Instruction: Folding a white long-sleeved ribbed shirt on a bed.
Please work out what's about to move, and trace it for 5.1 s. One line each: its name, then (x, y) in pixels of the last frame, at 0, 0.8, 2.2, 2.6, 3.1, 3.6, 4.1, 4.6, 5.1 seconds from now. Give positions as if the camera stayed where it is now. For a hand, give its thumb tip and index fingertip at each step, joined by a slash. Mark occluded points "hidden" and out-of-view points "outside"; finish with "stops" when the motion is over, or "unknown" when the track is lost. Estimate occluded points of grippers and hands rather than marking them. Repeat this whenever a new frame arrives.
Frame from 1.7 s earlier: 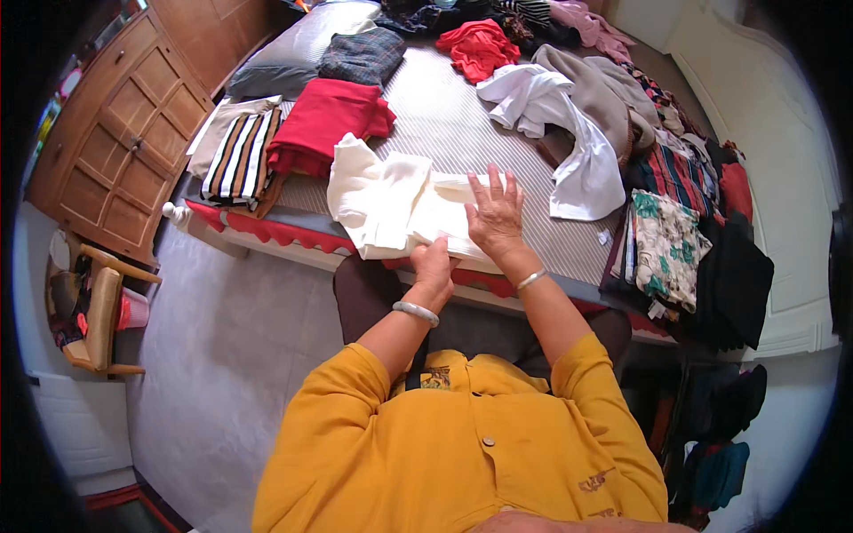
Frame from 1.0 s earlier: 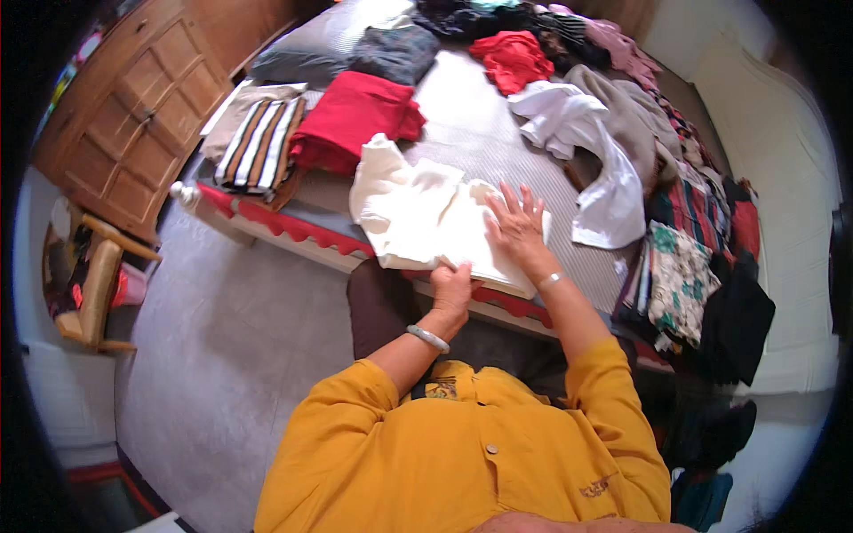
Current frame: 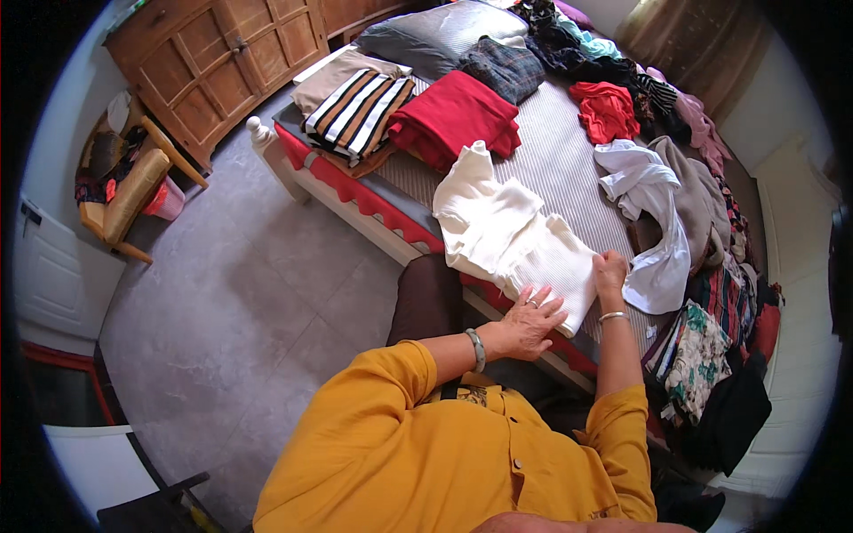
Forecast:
cream-white ribbed shirt: (513, 240) (510, 239) (553, 246) (561, 260) (566, 263) (568, 262) (570, 266) (538, 232) (400, 64)
left hand: (548, 338)/(564, 308) (447, 217)/(432, 200) (578, 257)/(574, 247) (579, 238)/(577, 232) (587, 318)/(593, 299) (561, 292)/(571, 272) (564, 265)/(562, 263) (528, 219)/(537, 211) (370, 55)/(386, 62)
right hand: (595, 252)/(599, 251) (533, 268)/(541, 244) (541, 287)/(549, 261) (564, 248)/(556, 241) (609, 294)/(610, 283) (575, 286)/(589, 270) (586, 297)/(591, 286) (589, 297)/(596, 287) (579, 310)/(592, 291)

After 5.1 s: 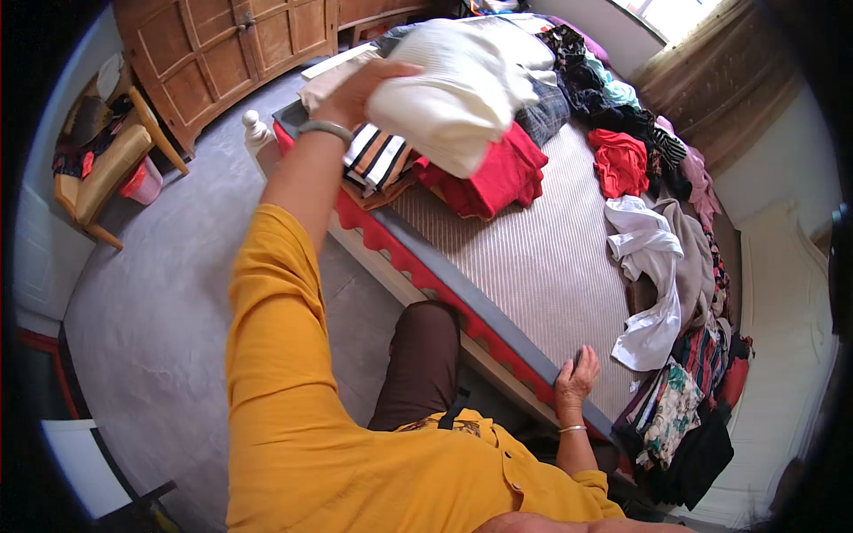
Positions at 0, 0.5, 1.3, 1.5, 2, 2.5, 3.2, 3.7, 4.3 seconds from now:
cream-white ribbed shirt: (453, 91) (386, 116) stops
stack of folded red and yellow clothes: (493, 173) (493, 173) (493, 173) (493, 173) (493, 173) (493, 173) (489, 161) (519, 179) (516, 179)
left hand: (422, 71)/(434, 83) (358, 97)/(357, 98) (319, 116)/(305, 107) (347, 224)/(341, 211) (419, 314)/(416, 306) (386, 199)/(377, 176) (477, 186)/(469, 178) (507, 241)/(505, 239) (396, 161)/(412, 113)

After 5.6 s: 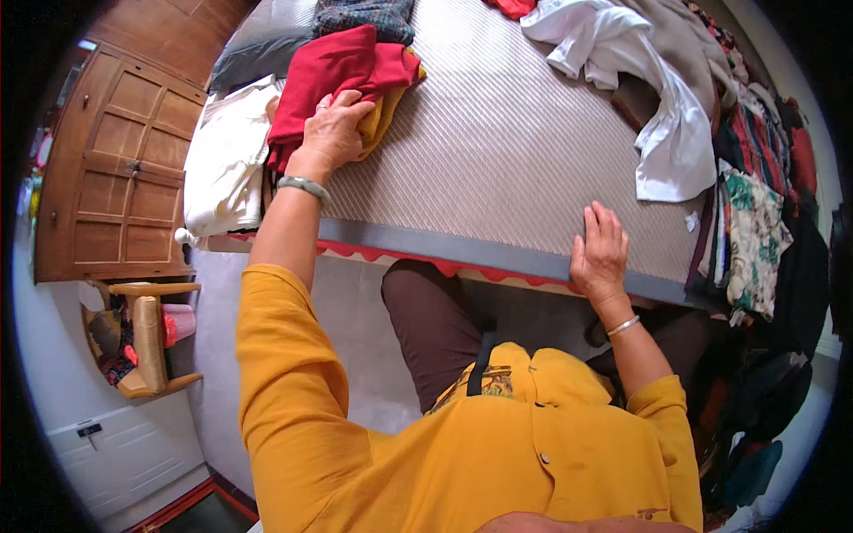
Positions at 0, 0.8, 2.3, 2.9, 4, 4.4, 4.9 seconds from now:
white long-sleeved top with lace panel: (640, 73) (640, 73) (552, 233) (586, 263) (556, 192) (566, 185) (566, 197)
left hand: (358, 129)/(375, 103) (470, 219)/(457, 183) (516, 265)/(531, 244) (423, 285)/(461, 250) (508, 53)/(491, 18) (546, 228)/(545, 201) (586, 263)/(588, 246)
right hand: (583, 239)/(593, 208) (627, 173)/(644, 145) (635, 288)/(646, 264) (687, 262)/(685, 256) (675, 210)/(678, 189) (679, 218)/(681, 205) (658, 240)/(657, 228)

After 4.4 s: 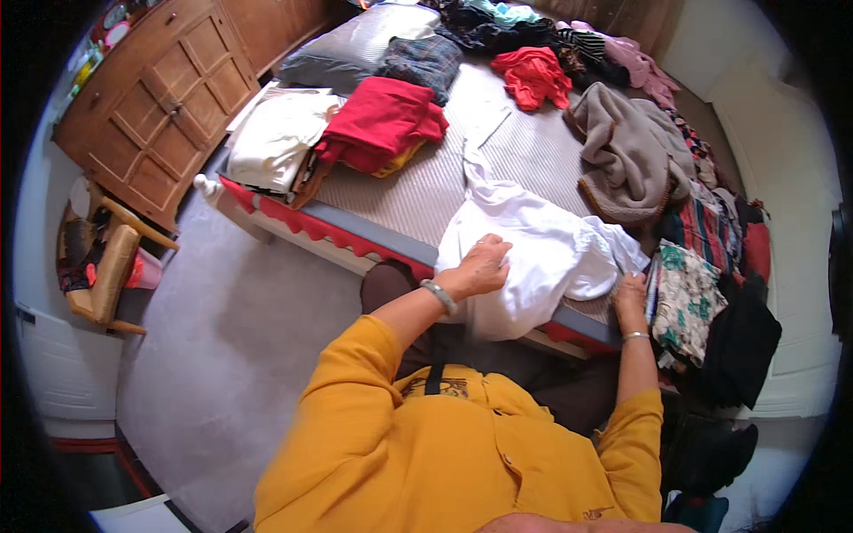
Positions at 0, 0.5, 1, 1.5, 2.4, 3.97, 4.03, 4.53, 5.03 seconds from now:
white long-sleeved top with lace panel: (533, 251) (530, 249) (518, 252) (518, 252) (518, 252) (518, 252) (518, 252) (522, 253) (511, 254)
left hand: (508, 264)/(512, 245) (534, 291)/(538, 280) (425, 241)/(431, 234) (279, 177)/(286, 173) (282, 143)/(283, 130) (273, 166)/(262, 163) (279, 174)/(266, 172) (442, 285)/(433, 250) (425, 222)/(427, 211)
right hand: (624, 288)/(628, 278) (599, 290)/(599, 281) (531, 276)/(534, 249) (538, 275)/(542, 254) (536, 278)/(540, 254) (524, 277)/(530, 256) (526, 277)/(532, 256) (531, 270)/(540, 246) (616, 240)/(614, 233)

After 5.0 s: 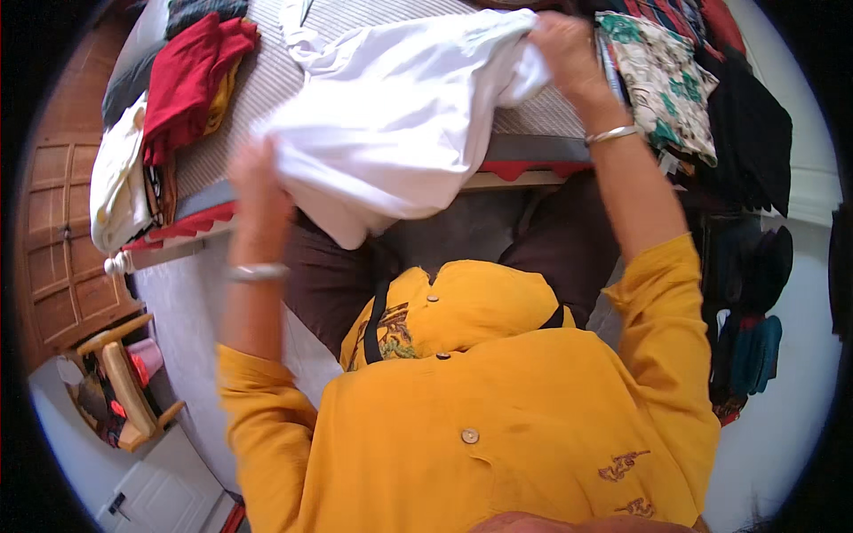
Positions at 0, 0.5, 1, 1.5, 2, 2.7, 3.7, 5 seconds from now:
white long-sleeved top with lace panel: (393, 113) (263, 40) (353, 95) (357, 100) (367, 108) (360, 114) (328, 146) (324, 152)
left hand: (275, 146)/(270, 134) (91, 115)/(79, 103) (279, 221)/(279, 215) (300, 225)/(297, 214) (406, 229)/(403, 209) (403, 211)/(423, 195) (337, 214)/(372, 183) (314, 208)/(363, 166)

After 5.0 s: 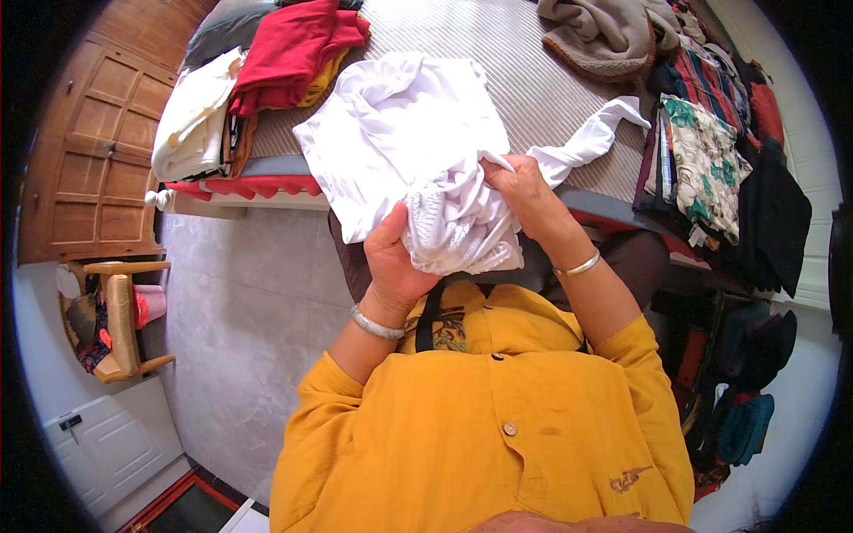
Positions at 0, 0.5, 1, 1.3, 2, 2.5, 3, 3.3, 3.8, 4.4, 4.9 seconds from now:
white long-sleeved top with lace panel: (420, 153) (416, 152) (411, 154) (407, 155) (408, 152) (407, 153) (417, 159) (424, 162) (430, 146) (437, 155) (443, 146)
left hand: (402, 199)/(452, 175) (377, 200)/(418, 171) (360, 220)/(414, 197) (365, 223)/(417, 199) (369, 222)/(420, 201) (379, 219)/(420, 198) (418, 235)/(427, 227) (408, 267)/(408, 257) (378, 238)/(373, 216) (402, 260)/(408, 249) (375, 219)/(372, 195)
right hand: (476, 158)/(465, 170) (472, 192)/(463, 193) (462, 208)/(454, 208) (463, 210)/(455, 209) (451, 212)/(451, 211) (465, 208)/(456, 206) (491, 248)/(474, 226) (514, 269)/(496, 246) (650, 163)/(639, 140) (507, 171)/(501, 151) (619, 152)/(610, 141)

